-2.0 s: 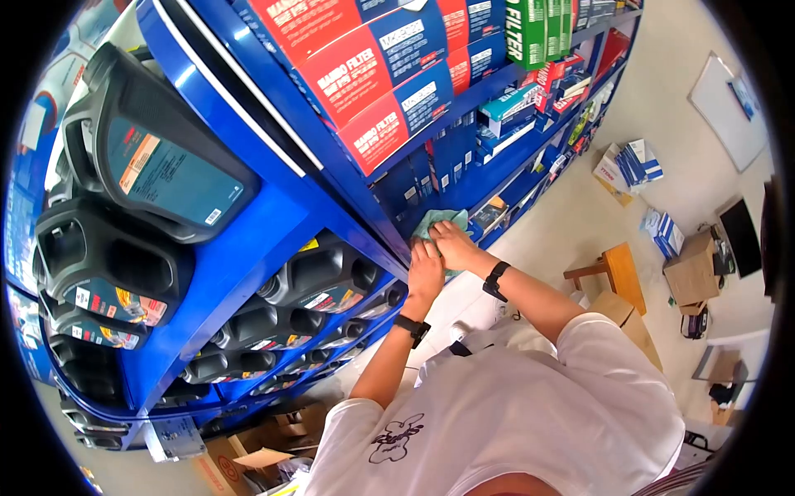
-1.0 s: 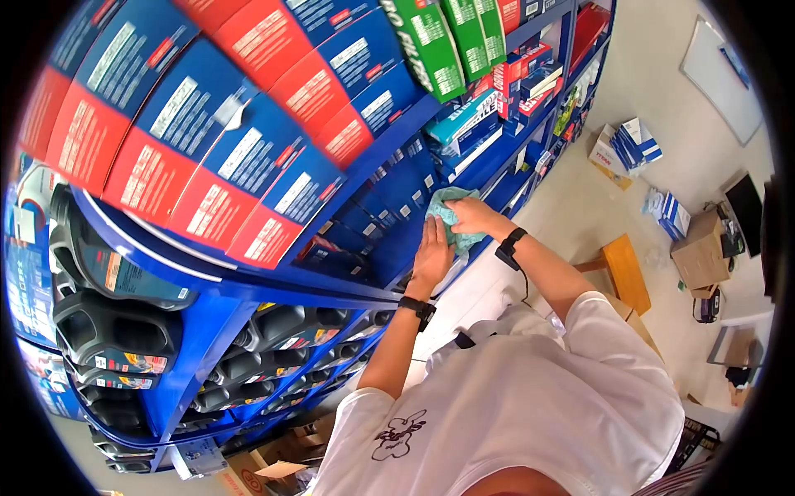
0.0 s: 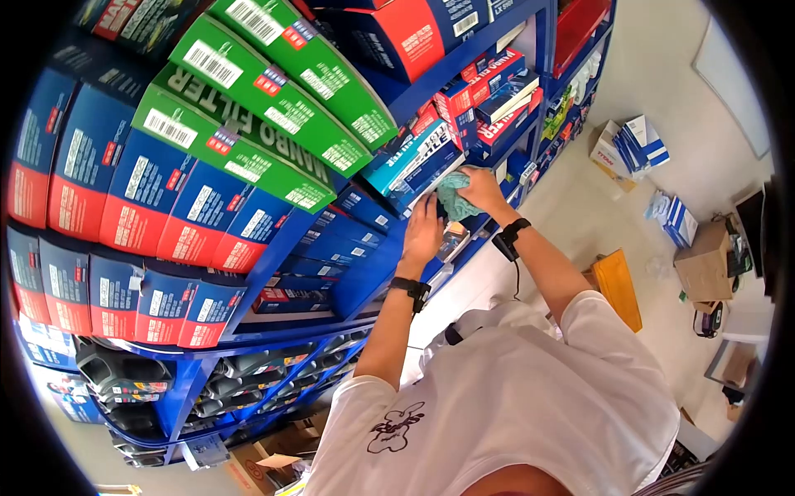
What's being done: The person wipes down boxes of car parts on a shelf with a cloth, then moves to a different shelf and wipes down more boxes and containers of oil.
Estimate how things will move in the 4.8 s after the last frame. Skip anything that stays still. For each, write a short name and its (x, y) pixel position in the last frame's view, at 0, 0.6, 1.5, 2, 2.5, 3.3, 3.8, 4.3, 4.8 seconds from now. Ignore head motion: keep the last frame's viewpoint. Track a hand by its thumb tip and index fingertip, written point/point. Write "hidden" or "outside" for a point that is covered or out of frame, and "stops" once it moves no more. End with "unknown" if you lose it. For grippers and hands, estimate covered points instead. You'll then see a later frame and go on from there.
teal cleaning cloth: (456, 197) (434, 212) (515, 153) (530, 132) (508, 158) (524, 149) (518, 122) (532, 107) (559, 67)
left hand: (438, 220)/(433, 193) (411, 241)/(409, 212) (494, 172)/(497, 153) (493, 149)/(487, 148) (491, 151)/(486, 153) (493, 151)/(484, 144) (494, 154)/(484, 130) (503, 146)/(490, 129) (518, 146)/(507, 126)
right hand: (457, 189)/(458, 173) (436, 211)/(440, 189) (518, 149)/(520, 127) (529, 135)/(539, 124) (499, 176)/(499, 159) (522, 155)/(526, 135) (522, 139)/(520, 113) (535, 123)/(534, 99) (558, 85)/(562, 59)

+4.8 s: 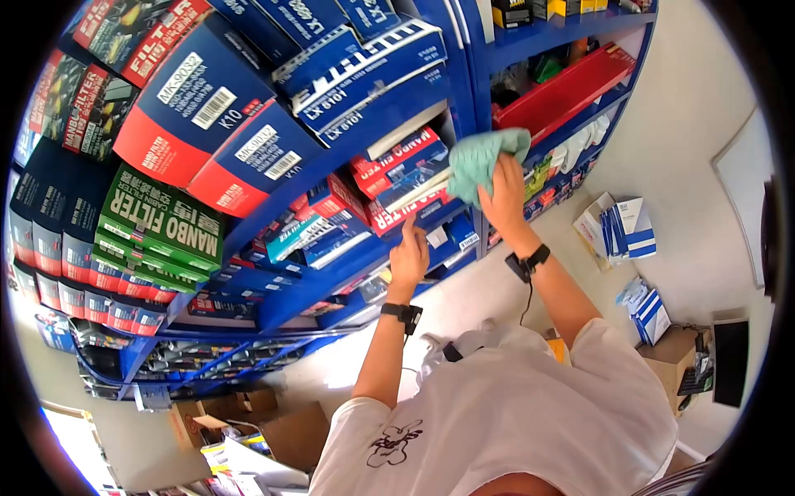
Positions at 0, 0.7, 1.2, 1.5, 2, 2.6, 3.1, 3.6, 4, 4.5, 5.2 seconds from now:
teal cleaning cloth: (482, 162) (483, 196) (460, 214) (455, 217) (472, 210) (482, 207) (495, 196) (511, 179) (509, 174) (533, 162) (538, 165)
left hand: (419, 237)/(409, 216) (432, 249)/(432, 239) (410, 263)/(411, 255) (391, 266)/(393, 258) (389, 268)/(391, 259) (419, 247)/(423, 237) (438, 240)/(446, 232) (465, 230)/(474, 225) (505, 212)/(518, 209) (539, 171)/(544, 161) (539, 176)/(540, 149)
right hand: (477, 183)/(487, 153) (482, 203)/(494, 175) (450, 229)/(452, 205) (443, 234)/(444, 210) (464, 228)/(470, 204) (482, 218)/(476, 195) (499, 204)/(500, 182) (508, 193)/(508, 167) (513, 190)/(508, 166) (536, 173)/(528, 151) (536, 167)/(524, 147)

